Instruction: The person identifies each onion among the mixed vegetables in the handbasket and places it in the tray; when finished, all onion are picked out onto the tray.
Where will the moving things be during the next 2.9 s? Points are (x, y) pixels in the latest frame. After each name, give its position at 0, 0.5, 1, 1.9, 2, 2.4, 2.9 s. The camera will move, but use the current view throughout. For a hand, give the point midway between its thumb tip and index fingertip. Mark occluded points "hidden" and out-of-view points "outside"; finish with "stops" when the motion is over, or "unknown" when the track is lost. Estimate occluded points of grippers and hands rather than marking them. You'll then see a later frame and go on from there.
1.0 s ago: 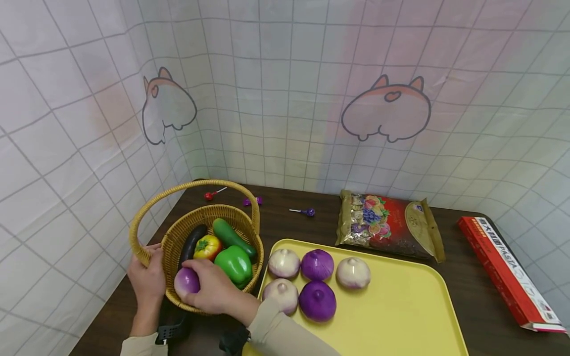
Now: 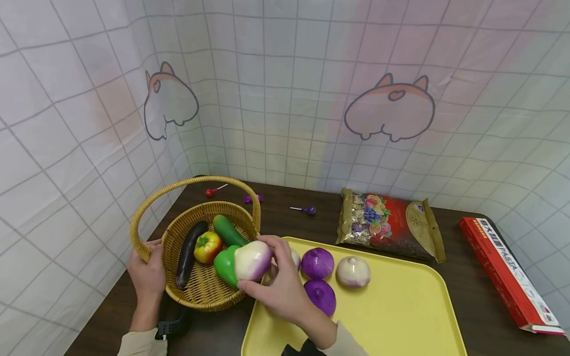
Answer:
white and purple onion: (253, 261) (313, 277) (362, 293) (363, 314) (363, 314) (358, 309) (356, 310)
right hand: (249, 256) (310, 271) (357, 287) (361, 306) stops

